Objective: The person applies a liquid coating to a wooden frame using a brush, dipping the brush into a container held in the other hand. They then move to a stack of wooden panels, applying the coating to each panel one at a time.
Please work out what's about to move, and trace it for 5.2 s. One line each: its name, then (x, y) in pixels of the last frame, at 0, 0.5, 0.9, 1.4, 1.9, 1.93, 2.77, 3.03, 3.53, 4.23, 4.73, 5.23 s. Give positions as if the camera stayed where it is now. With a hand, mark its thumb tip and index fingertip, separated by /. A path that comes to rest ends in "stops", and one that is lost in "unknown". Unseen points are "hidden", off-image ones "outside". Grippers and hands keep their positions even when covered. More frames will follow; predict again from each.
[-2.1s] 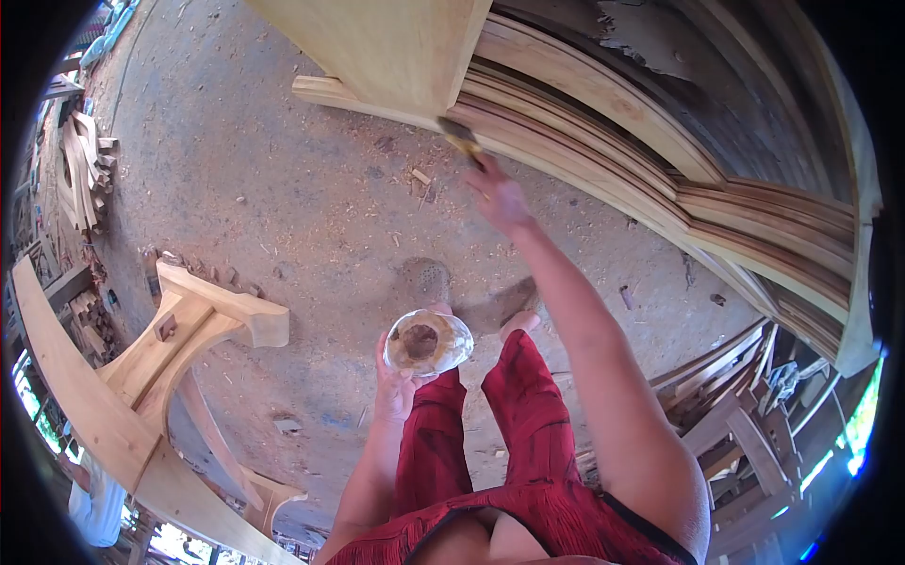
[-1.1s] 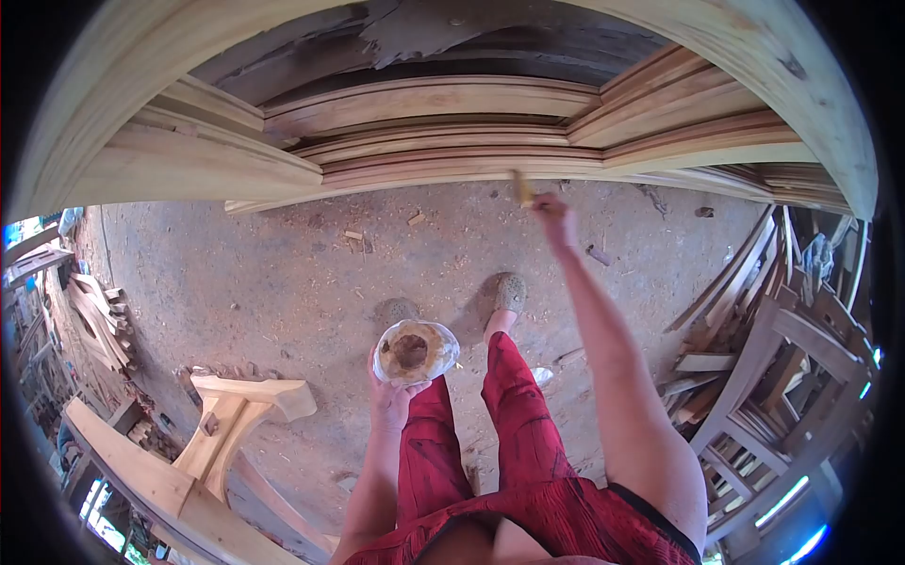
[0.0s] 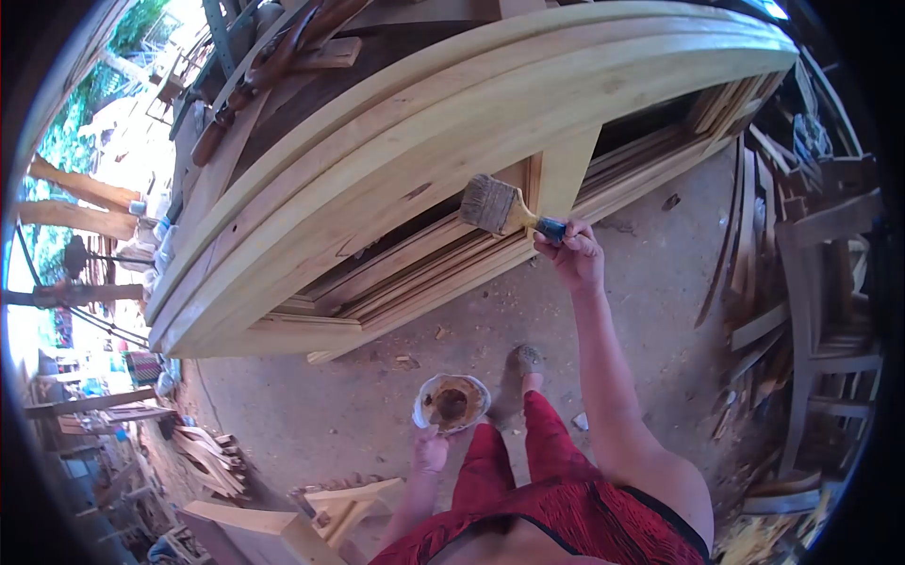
yellow paintbrush with blue grip: (520, 215) (530, 222) (629, 181) (601, 213) (707, 96) (695, 102) (691, 129) (536, 217) (759, 104) (750, 260) (644, 193) (363, 76)
white plastic coating container: (451, 403) (462, 409) (475, 399) (473, 368) (455, 352) (447, 357) (379, 396) (416, 382) (547, 329) (594, 306) (517, 289) (417, 355)
left hand: (431, 431)/(430, 404) (443, 438)/(438, 408) (455, 430)/(451, 394) (450, 401)/(454, 365) (420, 394)/(436, 343) (412, 395)/(429, 345) (350, 434)/(372, 389) (388, 425)/(410, 376) (533, 379)/(525, 332) (613, 334)/(528, 309) (522, 353)/(448, 311) (411, 408)/(384, 369)
right hand: (569, 238)/(571, 230) (550, 238)/(552, 234) (664, 232)/(665, 223) (617, 232)/(619, 227) (699, 145)/(705, 135) (683, 150)/(687, 140) (693, 157)/(697, 153) (557, 267)/(556, 266) (754, 127)/(758, 126) (789, 256)/(787, 249) (745, 156)/(716, 143) (354, 72)/(356, 80)

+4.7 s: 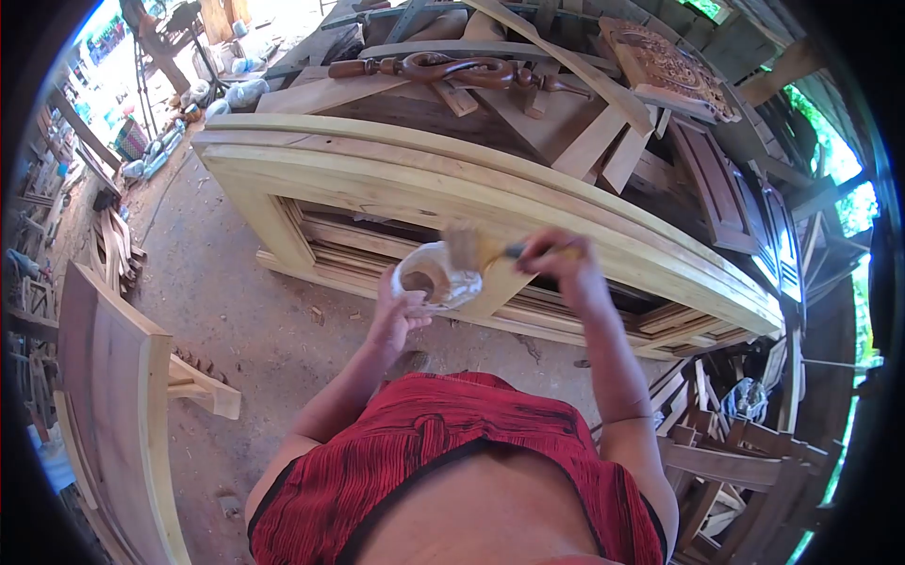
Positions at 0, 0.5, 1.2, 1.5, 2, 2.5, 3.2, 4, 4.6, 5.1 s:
yellow paintbrush with blue grip: (489, 250) (453, 158) (631, 217) (429, 140) (555, 159) (545, 186) (702, 286) (650, 293) (677, 312) (656, 313)
white plastic coating container: (436, 277) (369, 274) (380, 260) (370, 264) (363, 269) (402, 265) (495, 313) (551, 352) (575, 360) (568, 366)
left hand: (418, 297)/(400, 267) (349, 290)/(344, 272) (356, 274)/(353, 259) (349, 275)/(345, 261) (343, 280)/(340, 268) (380, 273)/(378, 259) (476, 323)/(474, 311) (548, 363)/(535, 348) (578, 372)/(556, 351) (571, 378)/(552, 355)
right hand: (535, 265)/(528, 255) (452, 154)/(451, 156) (634, 194)/(633, 196) (446, 118)/(441, 121) (589, 146)/(587, 143) (545, 196)/(538, 195) (716, 297)/(714, 293) (644, 326)/(647, 323) (655, 329)/(663, 322) (647, 343)/(647, 341)

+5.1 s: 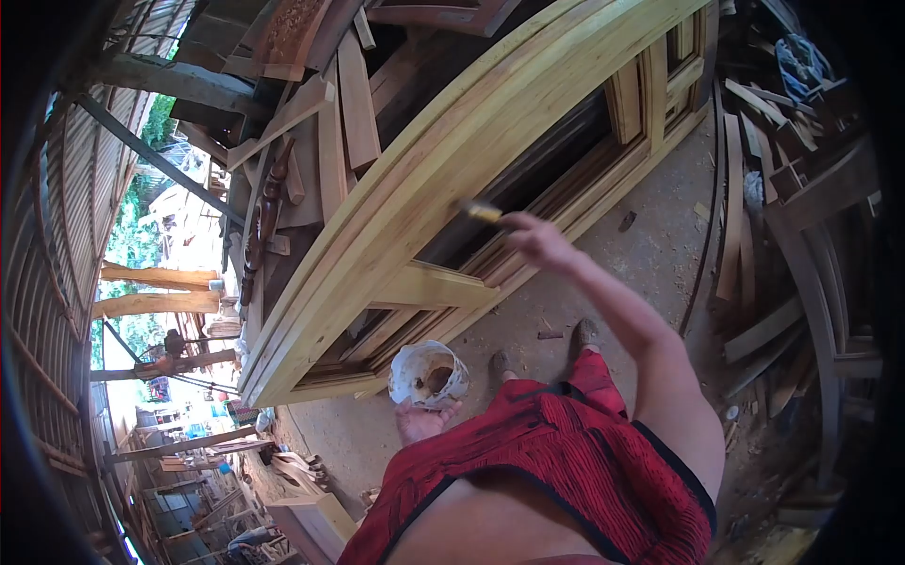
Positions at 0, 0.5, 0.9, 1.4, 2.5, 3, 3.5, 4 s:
yellow paintbrush with blue grip: (486, 213) (514, 173) (480, 166) (514, 132) (337, 202) (397, 105) (282, 248) (390, 133)
white plastic coating container: (427, 376) (430, 364) (428, 362) (429, 357) (384, 346) (371, 353) stops
left hand: (404, 403)/(416, 374) (407, 391)/(417, 363) (405, 391)/(417, 362) (406, 385)/(426, 358) (367, 370)/(391, 349) (357, 376)/(376, 356) stops
right hand: (519, 247)/(513, 247) (517, 217)/(518, 209) (518, 195)/(514, 191) (528, 169)/(524, 165) (335, 207)/(336, 201) (381, 78)/(381, 76) (274, 242)/(276, 237) (373, 101)/(378, 95)

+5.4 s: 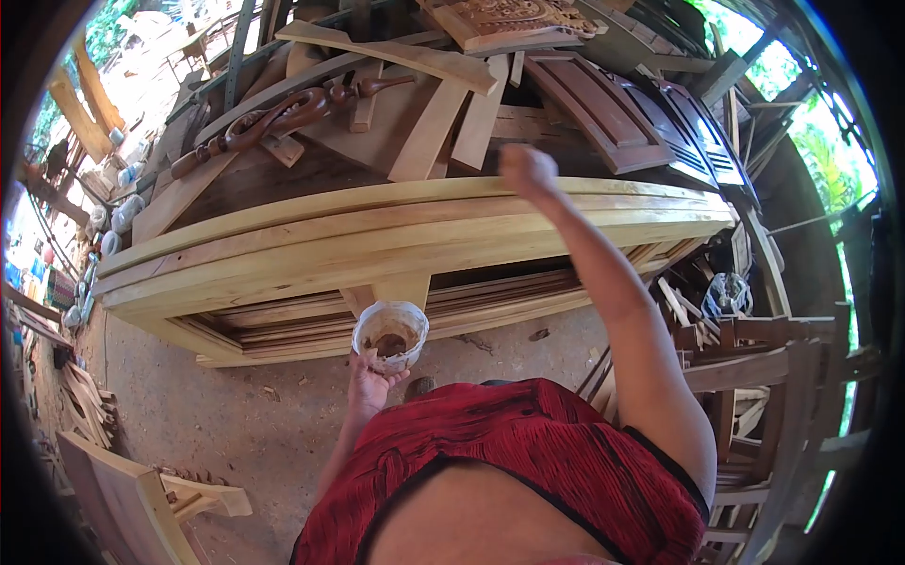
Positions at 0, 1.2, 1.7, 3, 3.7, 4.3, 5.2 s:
yellow paintbrush with blue grip: (508, 164) (656, 202) (675, 231) (677, 259) (705, 251) (688, 277) (658, 265)
white plastic coating container: (390, 335) (522, 339) (564, 328) (599, 326) (602, 318) (599, 304) (602, 288)
left hand: (369, 355)/(368, 339) (514, 356)/(510, 347) (563, 343)/(548, 332) (610, 334)/(582, 320) (612, 326)/(584, 313) (603, 308)/(579, 300) (603, 297)/(574, 277)
right hand: (507, 163)/(510, 162) (655, 209)/(652, 205) (684, 233)/(685, 231) (669, 277)/(673, 275) (695, 268)/(698, 267) (695, 294)/(696, 290) (670, 257)/(665, 255)

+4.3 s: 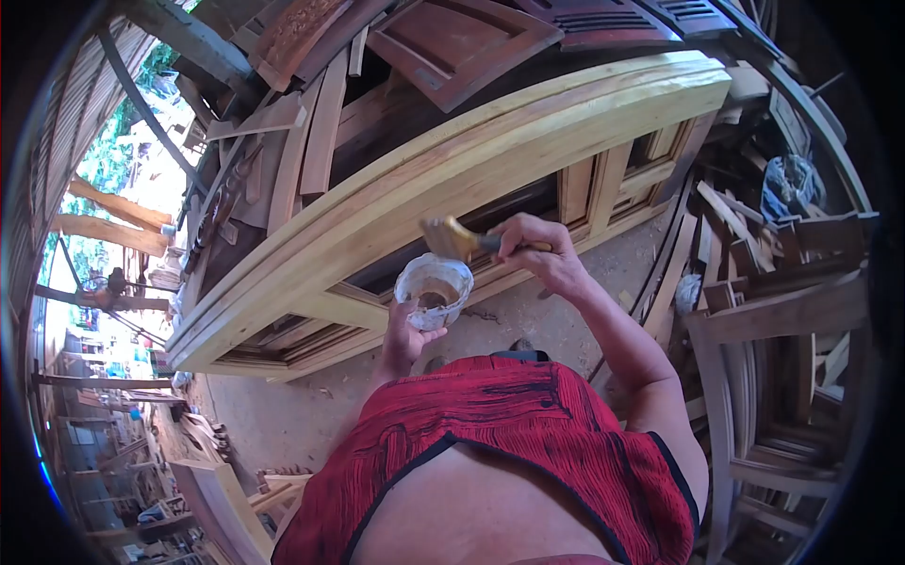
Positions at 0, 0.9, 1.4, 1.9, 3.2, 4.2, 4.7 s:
yellow paintbrush with blue grip: (468, 242) (362, 260) (456, 131) (471, 102) (424, 173) (605, 140) (632, 195)
white plastic coating container: (433, 291) (390, 283) (352, 293) (363, 291) (335, 205) (422, 146) (455, 150)
left hand: (411, 302)/(416, 289) (366, 301)/(369, 277) (333, 316)/(347, 300) (343, 316)/(357, 301) (309, 230)/(330, 211) (396, 152)/(406, 148) (436, 152)/(437, 147)
right hand: (508, 261)/(505, 254) (380, 240)/(380, 239) (471, 97)/(472, 95) (471, 119)/(468, 117) (449, 175)/(445, 169) (621, 168)/(622, 162) (646, 211)/(648, 208)

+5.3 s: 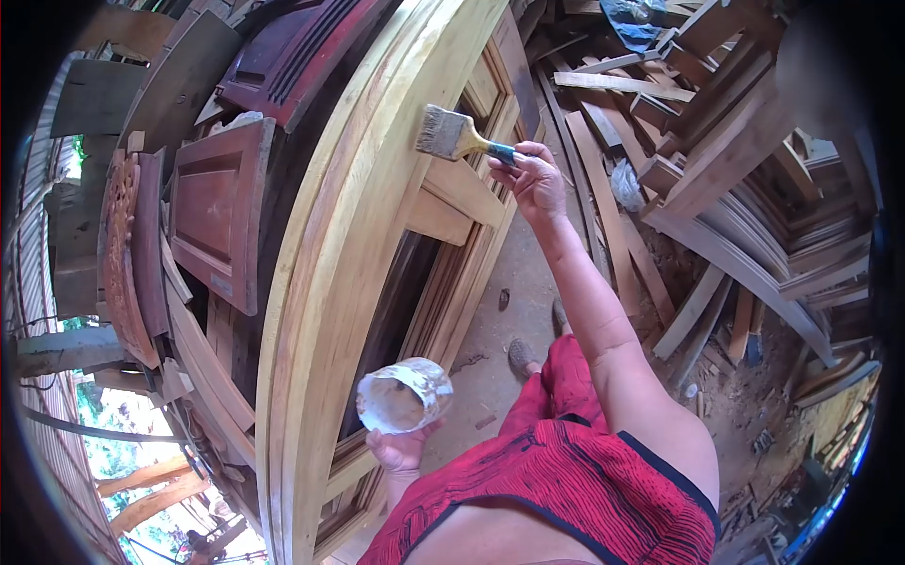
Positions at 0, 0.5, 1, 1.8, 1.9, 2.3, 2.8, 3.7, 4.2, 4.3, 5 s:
yellow paintbrush with blue grip: (472, 141) (513, 210) (508, 209) (512, 232) (513, 233) (452, 322) (501, 234) (462, 233) (457, 230) (468, 233) (451, 224)
white plastic coating container: (403, 395) (472, 373) (488, 378) (488, 377) (488, 381) (488, 385) (487, 389) (478, 390) (478, 390) (478, 389) (478, 379)
left hand: (380, 431)/(390, 384) (450, 391)/(456, 369) (467, 392)/(470, 377) (467, 393)/(469, 377) (466, 397)/(468, 382) (468, 402)/(472, 387) (466, 405)/(472, 391) (459, 409)/(464, 389) (458, 409)/(462, 387) unknown
right hand: (518, 159)/(520, 148) (534, 216)/(536, 211) (521, 213)/(522, 207) (527, 237)/(529, 232) (520, 239)/(522, 235) (471, 326)/(467, 324) (513, 248)/(509, 242) (466, 242)/(467, 239) (487, 240)/(489, 234) (495, 242)/(497, 236) (485, 230)/(486, 224)

